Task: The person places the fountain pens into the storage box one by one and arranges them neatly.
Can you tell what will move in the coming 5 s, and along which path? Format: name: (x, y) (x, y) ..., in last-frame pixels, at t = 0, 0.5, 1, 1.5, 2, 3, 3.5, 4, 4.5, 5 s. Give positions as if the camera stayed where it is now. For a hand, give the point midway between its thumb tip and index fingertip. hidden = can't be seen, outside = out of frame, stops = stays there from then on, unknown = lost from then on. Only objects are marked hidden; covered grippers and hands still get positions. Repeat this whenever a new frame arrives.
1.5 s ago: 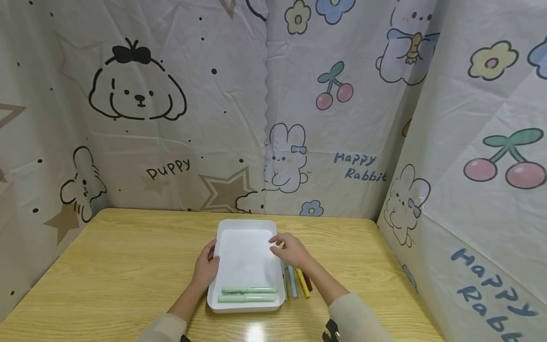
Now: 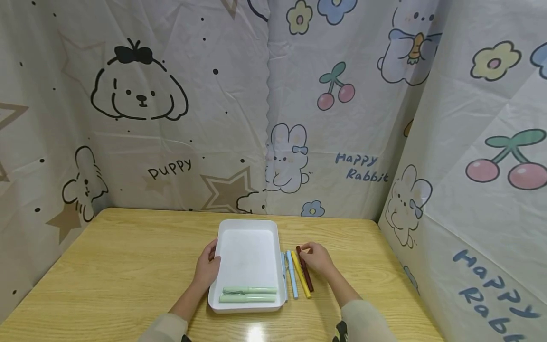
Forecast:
dark red fountain pen: (304, 268) (304, 268) (304, 268) (304, 268) (306, 267) (311, 262) (311, 258) (308, 255) (306, 254) (302, 254)

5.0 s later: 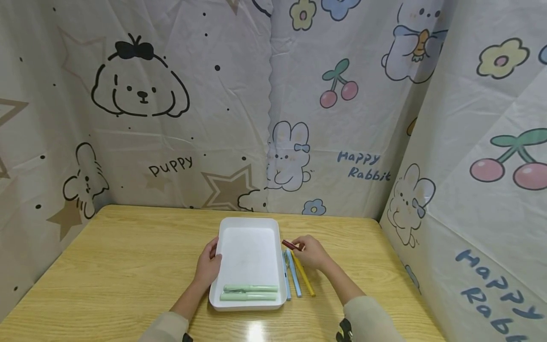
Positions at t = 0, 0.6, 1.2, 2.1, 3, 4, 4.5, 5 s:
dark red fountain pen: (303, 253) (297, 253) (290, 255) (277, 259) (265, 263) (252, 270) (248, 273) (248, 275)
right hand: (291, 246) (285, 248) (278, 250) (265, 254) (253, 259) (241, 267) (237, 271) (237, 273)

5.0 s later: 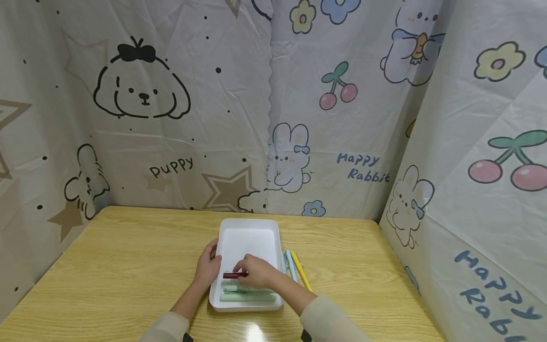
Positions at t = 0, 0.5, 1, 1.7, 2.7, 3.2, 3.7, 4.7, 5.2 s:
right hand: (237, 274) (239, 276) (239, 278) (239, 279) (239, 280) (238, 280) (242, 270) (270, 244) (287, 243)

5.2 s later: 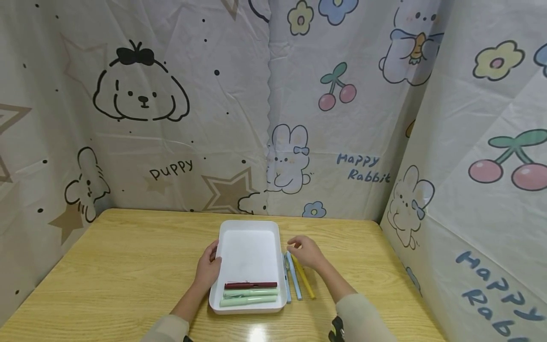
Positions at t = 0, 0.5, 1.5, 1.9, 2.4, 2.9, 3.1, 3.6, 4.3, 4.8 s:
yellow fountain pen: (303, 275) (303, 275) (302, 274) (305, 273) (307, 271) (309, 266) (308, 264) (302, 261) (292, 262) (287, 262)
right hand: (287, 244) (294, 250) (295, 258) (296, 258) (298, 258) (299, 255) (299, 254) (290, 252) (280, 255) (275, 256)

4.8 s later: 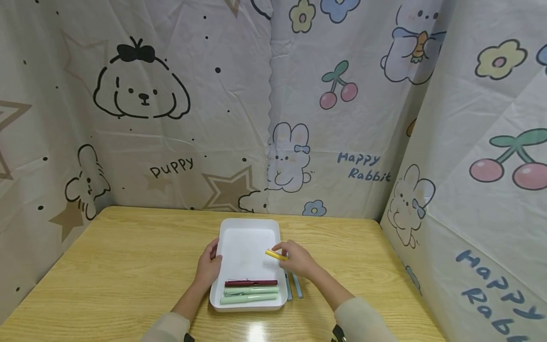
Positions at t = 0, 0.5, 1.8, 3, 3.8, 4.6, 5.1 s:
yellow fountain pen: (288, 260) (283, 260) (260, 265) (253, 273) stops
right hand: (276, 254) (270, 254) (249, 261) (242, 270) stops

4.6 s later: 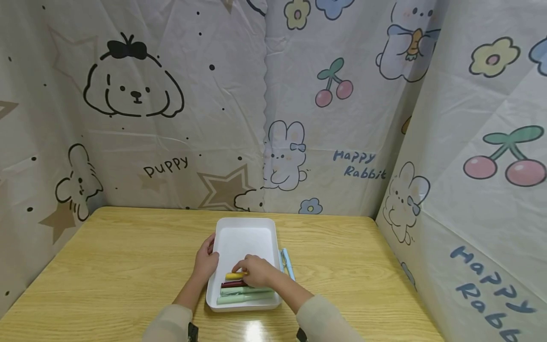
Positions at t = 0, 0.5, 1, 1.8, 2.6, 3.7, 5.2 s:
right hand: (239, 273) (241, 272) (242, 265) (258, 247) (278, 243) (285, 255) (292, 256)

